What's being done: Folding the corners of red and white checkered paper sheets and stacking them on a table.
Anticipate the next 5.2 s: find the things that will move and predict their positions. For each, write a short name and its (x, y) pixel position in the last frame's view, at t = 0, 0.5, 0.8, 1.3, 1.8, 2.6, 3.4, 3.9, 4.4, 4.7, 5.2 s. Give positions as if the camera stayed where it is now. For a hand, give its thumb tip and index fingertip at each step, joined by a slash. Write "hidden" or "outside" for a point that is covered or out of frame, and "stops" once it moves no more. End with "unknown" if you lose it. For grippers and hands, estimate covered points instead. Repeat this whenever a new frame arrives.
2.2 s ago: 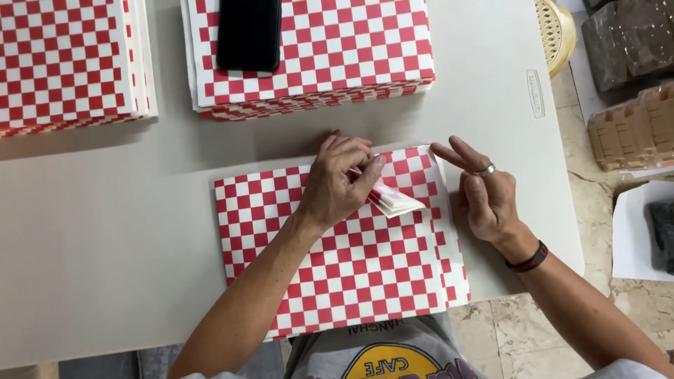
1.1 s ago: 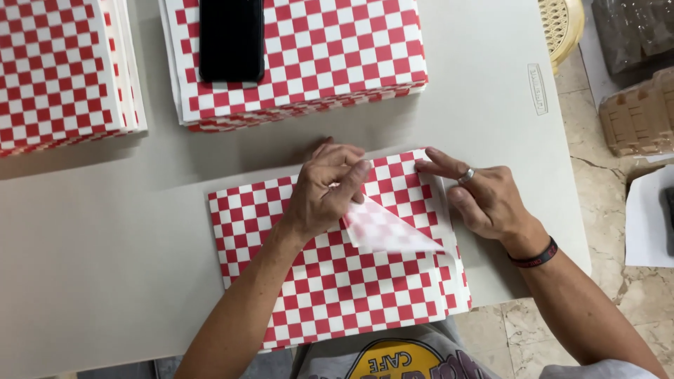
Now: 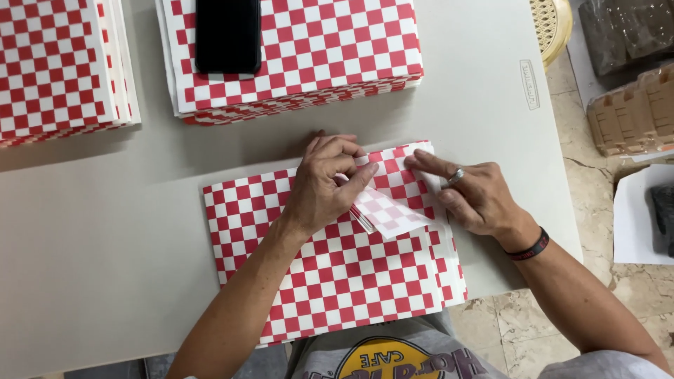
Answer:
left hand: (377, 168)/(355, 188) (376, 165)/(358, 188) (377, 167)/(357, 185) (379, 168)/(355, 188) (375, 164)/(359, 190) (379, 184)/(370, 176) (359, 156)/(359, 190) (369, 158)/(362, 179) (378, 165)/(360, 189) (375, 166)/(360, 172) (376, 168)/(356, 187)
right hand: (449, 191)/(420, 153) (448, 182)/(421, 145) (455, 189)/(427, 148) (443, 188)/(418, 151) (457, 181)/(430, 143) (457, 181)/(440, 137) (453, 177)/(427, 142) (468, 181)/(438, 141) (446, 191)/(416, 156) (473, 179)/(443, 139) (466, 184)/(434, 142)

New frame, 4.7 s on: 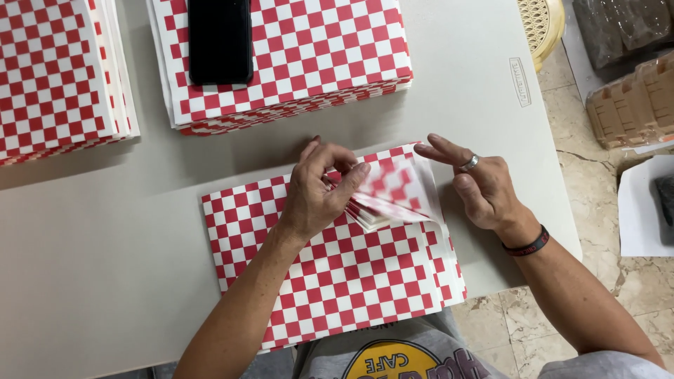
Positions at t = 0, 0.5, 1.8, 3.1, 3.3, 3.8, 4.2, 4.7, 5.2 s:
left hand: (367, 169)/(352, 175) (368, 170)/(350, 190) (364, 165)/(352, 191) (368, 167)/(353, 193) (370, 167)/(355, 191) (368, 164)/(353, 193) (369, 168)/(352, 186) (371, 167)/(353, 189) (366, 164)/(356, 167)
right hand: (463, 178)/(433, 140) (456, 183)/(424, 142) (446, 183)/(418, 142) (445, 185)/(418, 144) (439, 193)/(411, 154) (445, 185)/(418, 145) (456, 187)/(427, 144) (440, 188)/(412, 149) (462, 182)/(431, 139)

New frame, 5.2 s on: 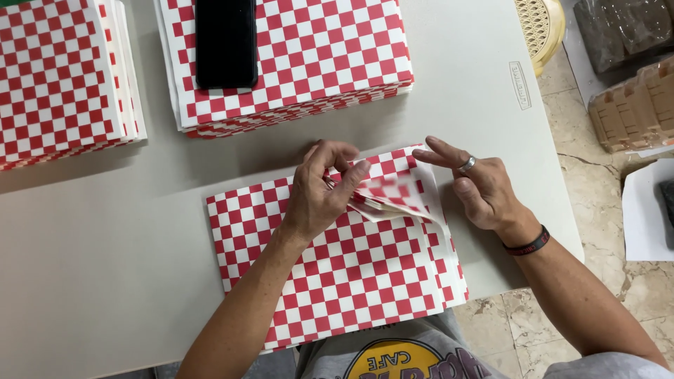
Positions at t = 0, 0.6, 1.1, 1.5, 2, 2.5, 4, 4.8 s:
left hand: (366, 165)/(357, 169) (368, 169)/(356, 172) (369, 170)/(353, 189) (369, 172)/(353, 189) (368, 173)/(359, 180) (378, 186)/(376, 170) (373, 190)/(374, 181) (375, 196)/(373, 191)
right hand: (462, 182)/(430, 141) (462, 184)/(431, 140) (442, 187)/(415, 151) (426, 169)/(428, 141) (414, 174)/(418, 181) (413, 175)/(424, 183) (406, 179)/(418, 189) (404, 187)/(419, 193)

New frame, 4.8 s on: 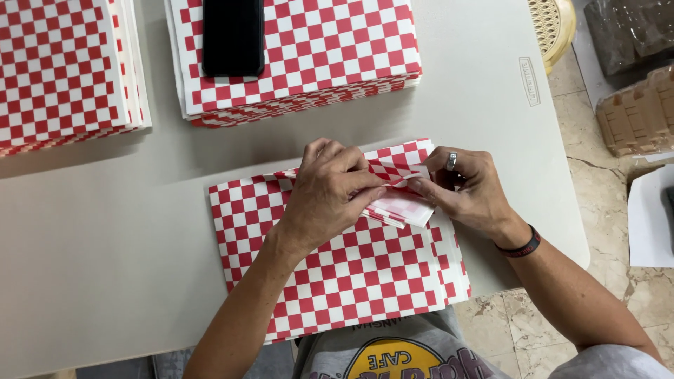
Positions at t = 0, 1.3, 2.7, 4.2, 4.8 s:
left hand: (380, 189)/(378, 185) (379, 194)/(375, 189) (381, 206)/(369, 210) (385, 196)/(378, 197) (377, 178)/(384, 154)

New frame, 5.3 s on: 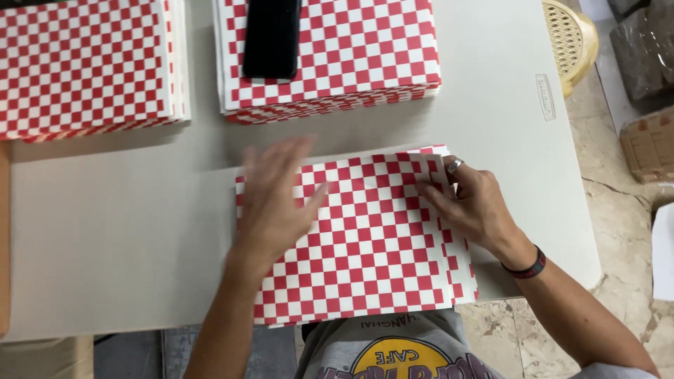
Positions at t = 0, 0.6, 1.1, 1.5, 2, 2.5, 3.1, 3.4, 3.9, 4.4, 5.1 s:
left hand: (322, 188)/(310, 142) (306, 258)/(255, 216) (361, 190)/(374, 186) (371, 175)/(367, 194) (375, 176)/(364, 194) (378, 176)/(364, 193) (379, 178)/(366, 189) (378, 186)/(368, 161) (387, 189)/(399, 164) (389, 190)/(392, 168) (387, 194)/(384, 192)
right hand: (421, 186)/(430, 181) (434, 196)/(425, 179) (435, 240)/(424, 194) (443, 202)/(424, 158) (465, 186)/(464, 139) (443, 209)/(417, 169) (447, 199)/(429, 157) (434, 178)/(435, 169) (420, 182)/(432, 192) (423, 175)/(445, 187) (446, 175)/(440, 170)

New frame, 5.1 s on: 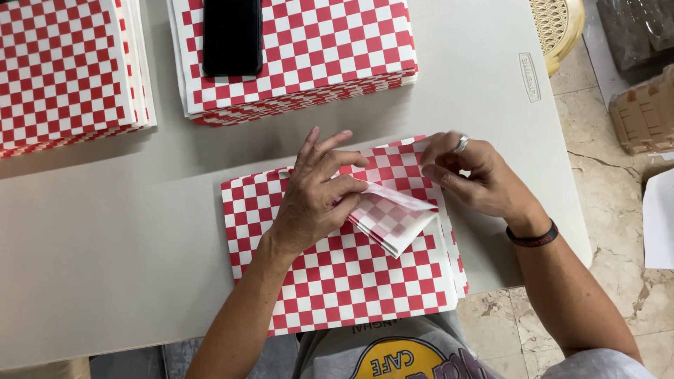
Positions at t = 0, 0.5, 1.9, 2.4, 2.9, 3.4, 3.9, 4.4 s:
left hand: (368, 193)/(364, 192) (372, 192)/(373, 187) (371, 193)/(378, 184) (368, 180)/(367, 132) (337, 170)/(351, 187) (361, 173)/(342, 192) (362, 172)/(347, 192) (366, 181)/(356, 162)
right hand: (428, 171)/(421, 165) (423, 205)/(409, 185) (427, 190)/(410, 178) (417, 192)/(406, 134) (456, 170)/(432, 135) (451, 193)/(417, 152) (445, 187)/(421, 143) (472, 191)/(449, 136)

